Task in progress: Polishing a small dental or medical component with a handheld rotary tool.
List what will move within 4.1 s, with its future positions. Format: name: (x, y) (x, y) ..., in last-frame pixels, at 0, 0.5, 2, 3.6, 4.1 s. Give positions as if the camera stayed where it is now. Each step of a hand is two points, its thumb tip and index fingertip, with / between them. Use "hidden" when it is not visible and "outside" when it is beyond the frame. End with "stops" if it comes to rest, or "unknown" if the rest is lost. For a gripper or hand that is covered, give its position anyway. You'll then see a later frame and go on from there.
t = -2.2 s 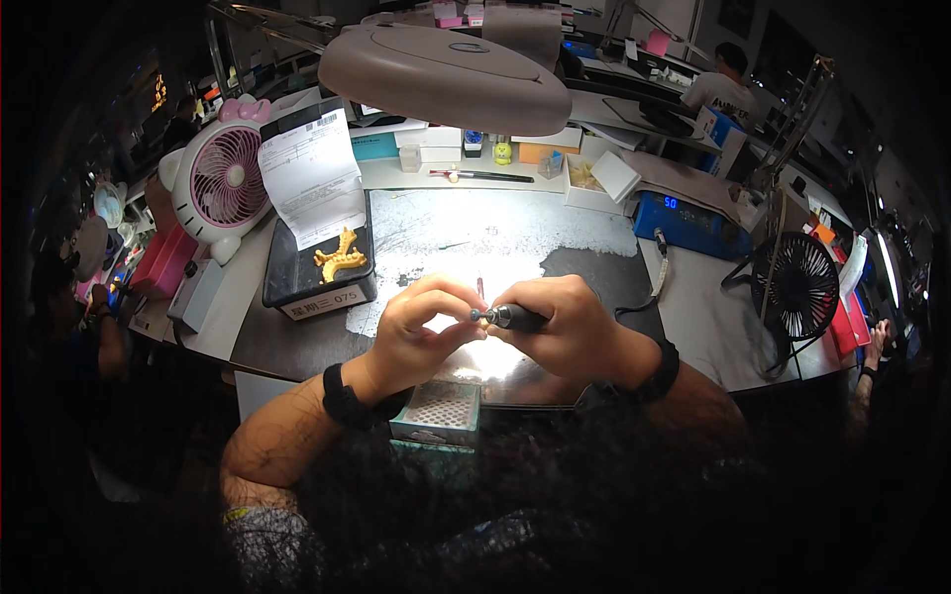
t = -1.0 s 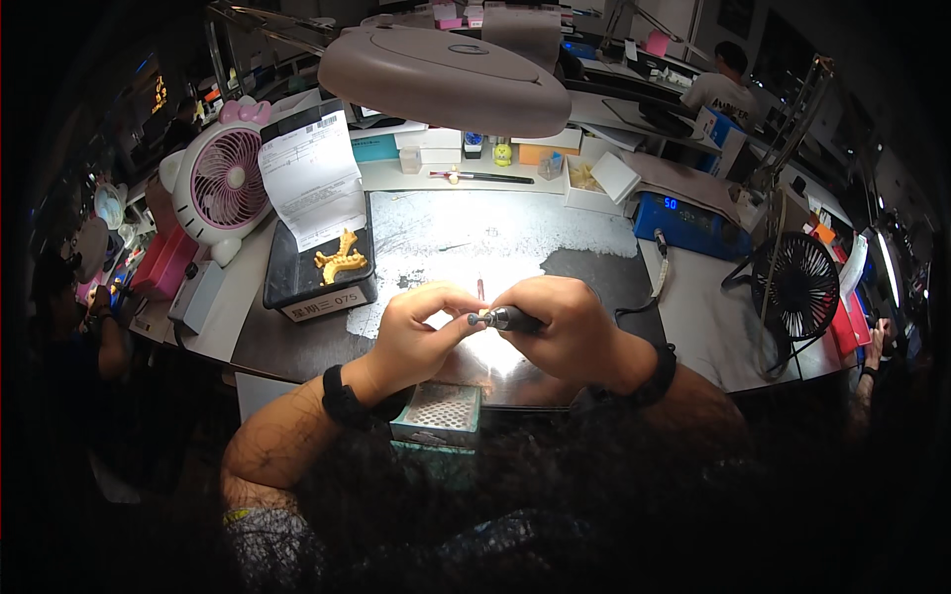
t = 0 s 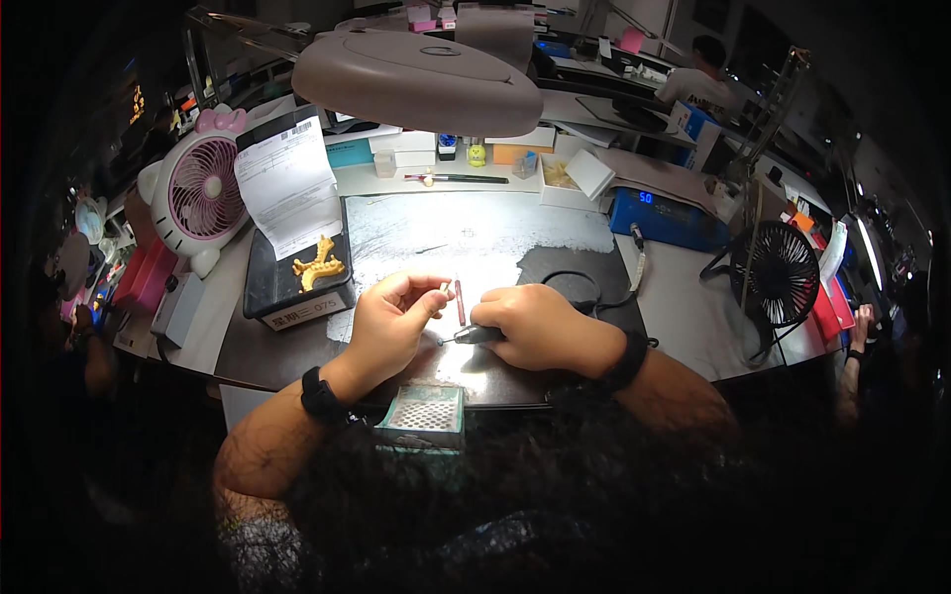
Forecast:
black handheld rotary tool: (484, 334) (489, 296) stops
right hand: (492, 344)/(484, 329) (464, 317)/(485, 295) (469, 306)/(504, 293) stops

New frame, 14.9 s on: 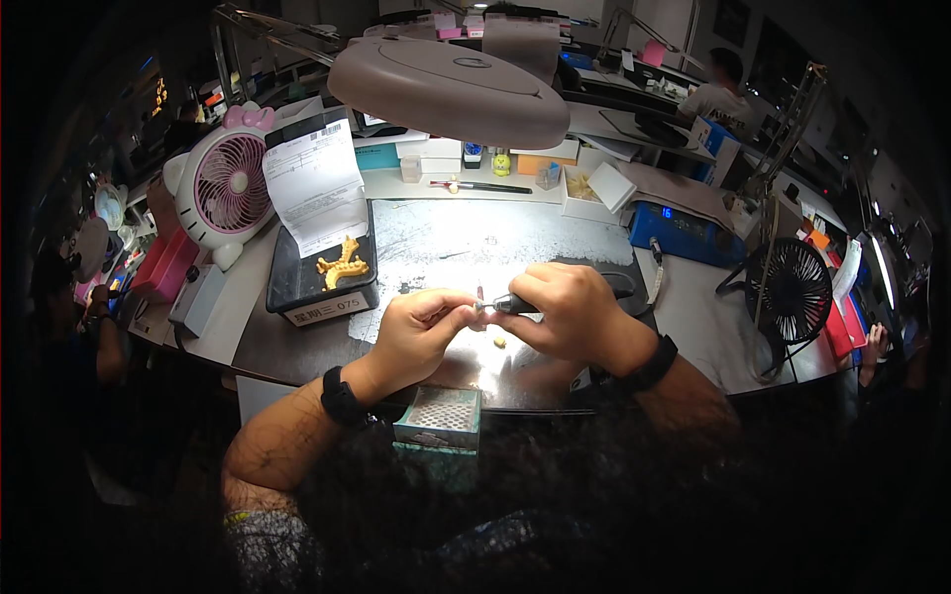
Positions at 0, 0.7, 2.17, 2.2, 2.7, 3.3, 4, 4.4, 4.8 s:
black handheld rotary tool: (519, 304) (520, 302) (520, 302) (520, 302) (520, 301) (518, 303) (520, 303) (515, 331) (505, 337)
right hand: (497, 320)/(526, 303) (498, 319)/(525, 303) (499, 317)/(527, 301) (499, 317)/(527, 301) (498, 318)/(527, 300) (497, 319)/(526, 302) (501, 317)/(528, 300) (508, 346)/(514, 327) (513, 347)/(508, 329)

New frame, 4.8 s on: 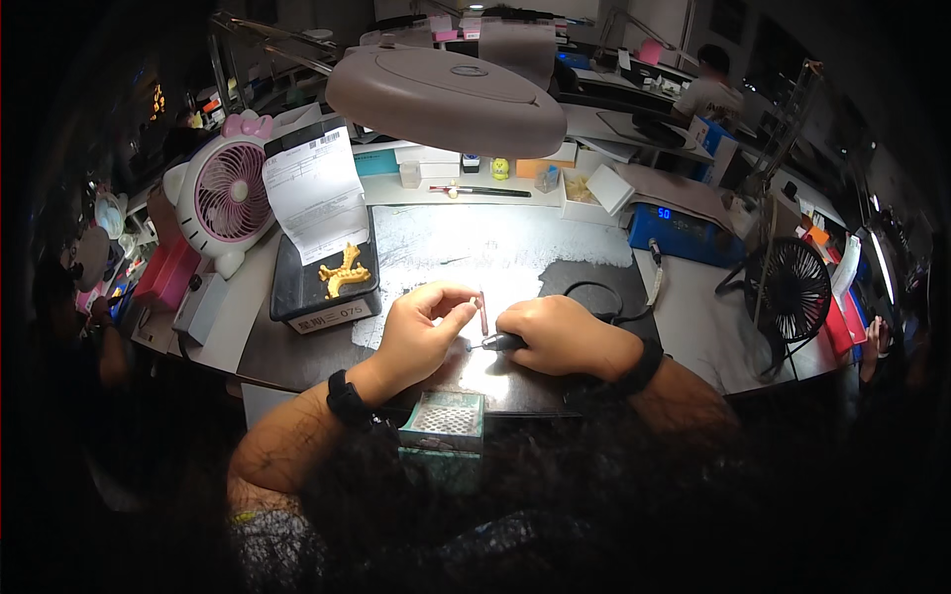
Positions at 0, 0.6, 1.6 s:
black handheld rotary tool: (507, 342) (523, 318) (521, 322)
left hand: (471, 309)/(476, 298) (484, 326)/(486, 311) (482, 329)/(486, 315)
right hand: (515, 351)/(509, 334) (501, 324)/(499, 309) (501, 330)/(498, 315)

